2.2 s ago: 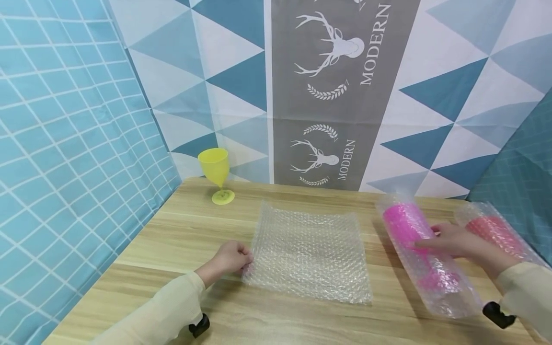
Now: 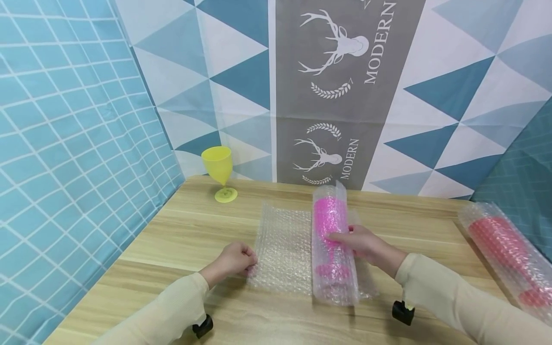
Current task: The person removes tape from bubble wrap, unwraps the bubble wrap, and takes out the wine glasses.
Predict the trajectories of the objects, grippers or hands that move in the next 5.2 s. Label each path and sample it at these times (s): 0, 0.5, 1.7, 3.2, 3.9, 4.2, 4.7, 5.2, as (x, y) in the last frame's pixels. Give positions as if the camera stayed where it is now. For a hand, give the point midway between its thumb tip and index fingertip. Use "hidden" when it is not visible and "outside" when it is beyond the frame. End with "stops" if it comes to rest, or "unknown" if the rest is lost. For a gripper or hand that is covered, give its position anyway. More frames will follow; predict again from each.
left hand: (250, 265) (250, 262) (306, 243) (315, 251) stops
right hand: (328, 238) (328, 241) (324, 240) (334, 237) (330, 210) (325, 212) (322, 213) (319, 213)

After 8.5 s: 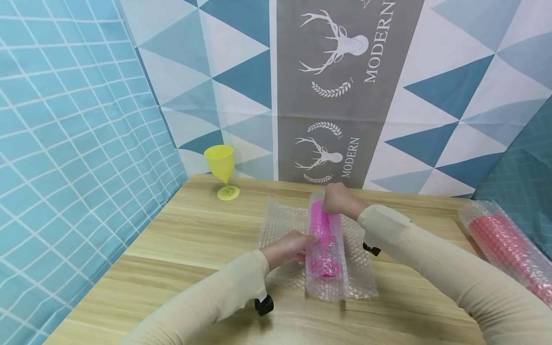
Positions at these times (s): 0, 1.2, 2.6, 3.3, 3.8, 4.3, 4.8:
right hand: (327, 205) (328, 209) (331, 206) (336, 200) (360, 205) (372, 208) (372, 210)

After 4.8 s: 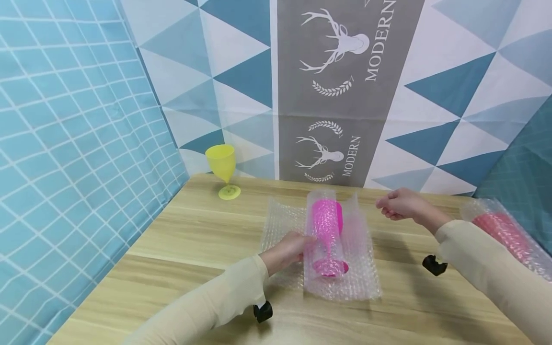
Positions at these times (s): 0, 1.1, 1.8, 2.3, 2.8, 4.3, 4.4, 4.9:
clear bubble wrap sheet: (334, 244) (338, 249) (339, 249) (338, 249) (337, 249) (320, 251) stops
left hand: (313, 245) (313, 243) (313, 224) (326, 240) (325, 249) (262, 245) (261, 247) (258, 256)
right hand: (373, 208) (372, 260) (368, 262) (362, 266) stops

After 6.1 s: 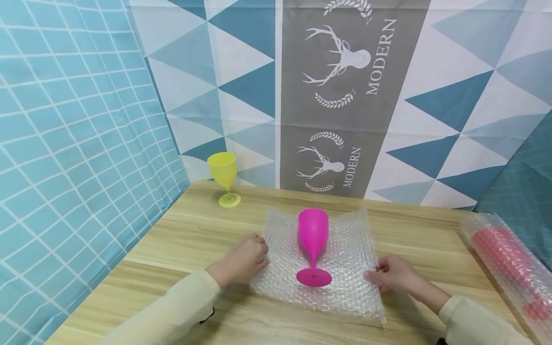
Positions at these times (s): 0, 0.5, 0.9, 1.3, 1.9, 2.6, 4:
left hand: (260, 261) (273, 247) (284, 236) (296, 230) (308, 217) (315, 215) (316, 215)

